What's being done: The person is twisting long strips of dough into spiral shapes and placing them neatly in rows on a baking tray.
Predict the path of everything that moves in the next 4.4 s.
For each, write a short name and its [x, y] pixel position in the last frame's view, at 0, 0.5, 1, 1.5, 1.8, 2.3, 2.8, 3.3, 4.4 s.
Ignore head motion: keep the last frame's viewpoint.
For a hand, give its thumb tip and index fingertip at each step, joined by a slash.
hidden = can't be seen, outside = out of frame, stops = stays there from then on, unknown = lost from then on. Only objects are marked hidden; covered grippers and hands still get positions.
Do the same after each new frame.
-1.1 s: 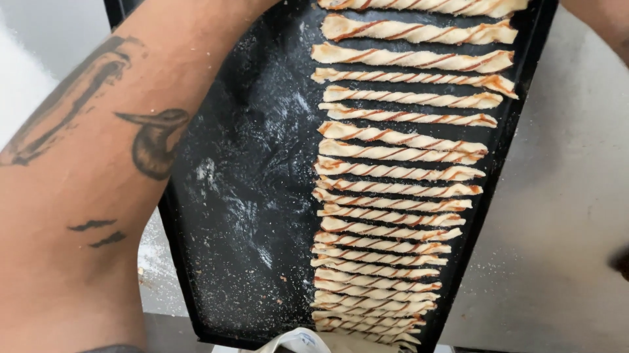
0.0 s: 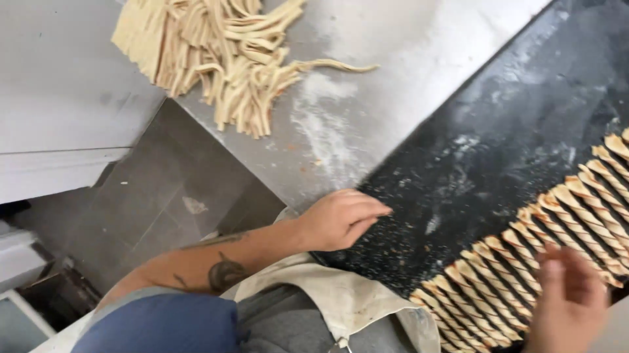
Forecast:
red-striped dough strip: hidden hidden hidden outside [178, 42] [220, 211] [322, 341] outside [345, 278]
left hand: [374, 218]/[391, 213] [258, 48]/[276, 31] outside/[303, 1] [197, 3]/outside [154, 39]/[173, 17] [229, 183]/[239, 200] [300, 292]/[303, 309] [316, 326]/[329, 321] [320, 254]/[324, 251]
right hand: [552, 261]/[567, 254] [288, 203]/[300, 180] [257, 199]/[262, 186] [256, 176]/[261, 159] [216, 103]/[241, 70] [229, 256]/[230, 226] outside outside [367, 302]/[375, 294]

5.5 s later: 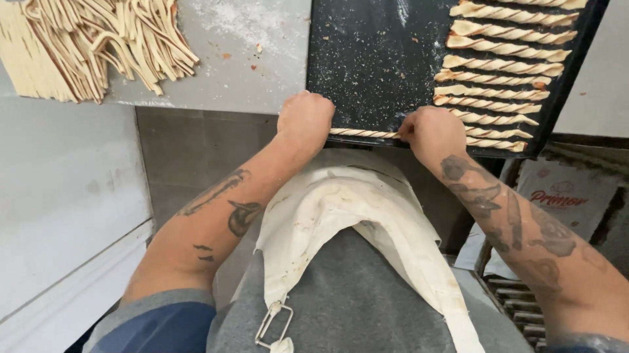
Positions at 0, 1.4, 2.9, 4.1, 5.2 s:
red-striped dough strip: hidden outside hidden [411, 88] [364, 114]
left hand: [319, 116]/[319, 121] [123, 61]/[123, 54] [176, 85]/[199, 104] [344, 123]/[338, 106] [326, 122]/[331, 120]
right hand: [407, 136]/[404, 134] [318, 125]/[322, 117] [194, 75]/outside [404, 131]/[407, 111] [389, 128]/[387, 119]

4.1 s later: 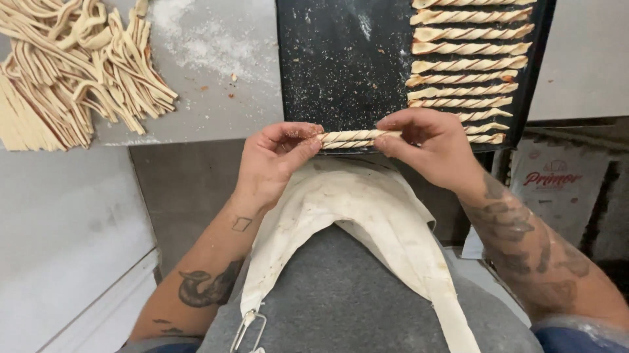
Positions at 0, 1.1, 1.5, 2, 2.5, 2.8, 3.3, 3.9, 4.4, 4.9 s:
red-striped dough strip: [349, 135] [341, 134] [345, 134] [350, 132] [334, 138] stops
red-striped dough strip: hidden hidden hidden hidden hidden [130, 94] [15, 53] outside [130, 121] [210, 128]
left hand: [321, 143]/[314, 127] [309, 139]/[313, 137] [305, 123]/[310, 129] [314, 132]/[316, 132] [169, 106]/[175, 91] [124, 90]/[129, 79] outside outside [128, 130]/[152, 116] [175, 130]/[198, 126]
right hand: [381, 142]/[380, 123] [371, 137]/[368, 129] [376, 135]/[373, 130] [379, 132]/[376, 128] [340, 133]/[342, 125] [281, 135]/[282, 123] [70, 87]/[65, 60] [90, 118]/[83, 90] [98, 89]/[121, 101] [234, 126]/[213, 108]

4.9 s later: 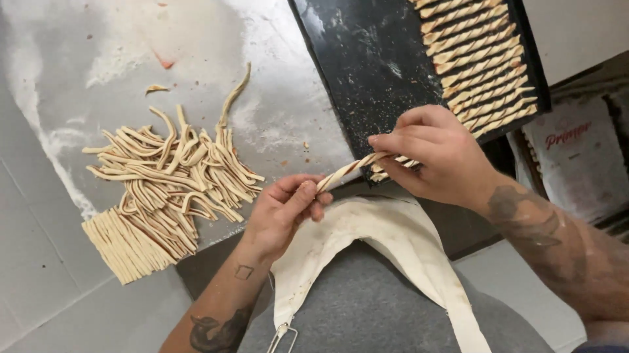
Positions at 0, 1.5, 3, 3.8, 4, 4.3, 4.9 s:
red-striped dough strip: [351, 169] [430, 126] [424, 133] [386, 164] [370, 157] stops
left hand: [311, 186]/[324, 178] [377, 161]/[375, 156] [367, 152]/[368, 158] [328, 177]/[339, 160] [271, 187]/[277, 173] [262, 180]/[260, 179] [256, 136]/[241, 113]
right hand: [380, 155]/[369, 144] [431, 139]/[426, 134] [432, 138]/[429, 138] [437, 133]/[433, 133] [438, 136]/[435, 133] [444, 132]/[444, 124] [314, 161]/[305, 127]

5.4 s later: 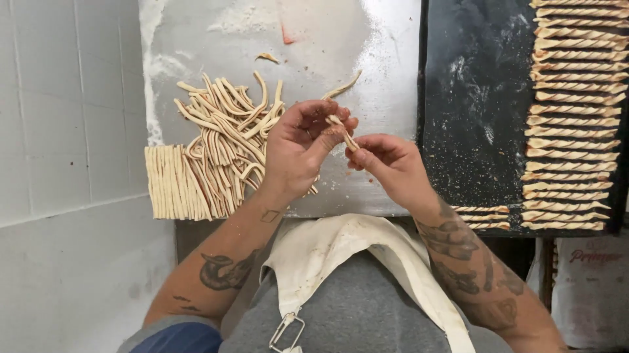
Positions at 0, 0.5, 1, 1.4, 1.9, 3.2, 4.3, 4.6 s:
red-striped dough strip: [345, 134] [343, 160] [378, 184] [440, 202] [483, 216] [510, 209] [470, 200] [462, 199]
left hand: [345, 131]/[336, 105] [349, 171]/[340, 136] [353, 193]/[354, 166] [402, 197]/[416, 201] [443, 210]/[456, 210] [479, 208]/[483, 200] [444, 208]/[449, 210] [444, 213]/[439, 208]
right hand: [354, 154]/[350, 141] [354, 172]/[357, 155] [409, 189]/[403, 175] [481, 180]/[476, 200] [513, 226]/[516, 203] [542, 212]/[539, 202] [495, 203]/[493, 195] [488, 203]/[486, 195]

